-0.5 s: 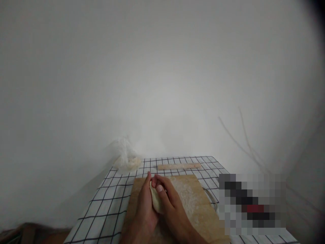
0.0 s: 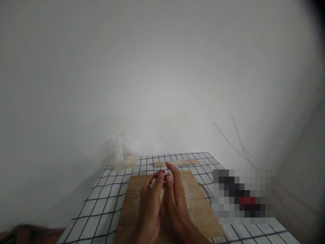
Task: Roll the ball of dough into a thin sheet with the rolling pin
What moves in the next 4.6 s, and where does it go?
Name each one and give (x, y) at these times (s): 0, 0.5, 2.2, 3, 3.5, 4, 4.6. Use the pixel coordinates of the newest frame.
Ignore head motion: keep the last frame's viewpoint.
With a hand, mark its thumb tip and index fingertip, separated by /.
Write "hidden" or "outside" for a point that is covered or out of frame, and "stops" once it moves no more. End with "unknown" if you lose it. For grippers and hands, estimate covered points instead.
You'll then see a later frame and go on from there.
pale ball of dough: (160, 190) (158, 193) (167, 185) (151, 197) (155, 180) (154, 197) (154, 198)
left hand: (163, 174)/(163, 173) (154, 169)/(157, 175) (173, 179)/(162, 163) (154, 174)/(152, 186) (152, 168)/(157, 167) (151, 171)/(150, 178) (151, 170)/(153, 178)
right hand: (169, 177)/(167, 165) (170, 173)/(162, 166) (180, 166)/(159, 172) (181, 164)/(159, 165) (160, 178)/(161, 165) (157, 182)/(149, 173) (153, 189)/(151, 171)

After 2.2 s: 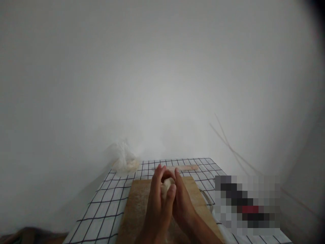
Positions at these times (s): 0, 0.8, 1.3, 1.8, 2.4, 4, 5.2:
pale ball of dough: (167, 189) (151, 200) (155, 184) (154, 201) (154, 201) (155, 192) (163, 193)
left hand: (172, 183)/(162, 168) (155, 178)/(153, 190) (153, 173)/(158, 171) (152, 175)/(150, 182) (152, 174)/(154, 183) unknown
right hand: (179, 171)/(160, 176) (181, 169)/(160, 170) (161, 182)/(162, 170) (157, 186)/(150, 177) (153, 193)/(152, 176) (154, 191)/(153, 175) (177, 179)/(163, 175)

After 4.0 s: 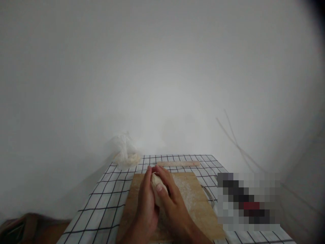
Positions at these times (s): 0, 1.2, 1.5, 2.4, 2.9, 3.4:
pale ball of dough: (158, 186) (166, 188) (163, 188) (164, 185) stops
right hand: (157, 185)/(156, 170) (180, 174)/(166, 170) (175, 174)/(162, 170) (166, 177)/(161, 168) (168, 173)/(160, 167) unknown

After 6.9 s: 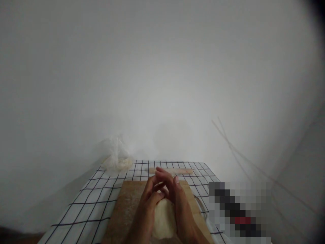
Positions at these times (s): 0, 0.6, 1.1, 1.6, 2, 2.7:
pale ball of dough: (165, 218) (160, 219) (156, 220) (154, 190) (172, 201) (164, 209)
left hand: (164, 189)/(167, 179) (170, 197)/(173, 207) (149, 178)/(157, 178) (152, 179)/(152, 176) (161, 194)/(165, 192) (170, 214)/(168, 193)
right hand: (177, 178)/(156, 176) (162, 195)/(144, 220) (177, 179)/(164, 170) (159, 183)/(155, 181) (170, 179)/(172, 192) (170, 174)/(167, 185)

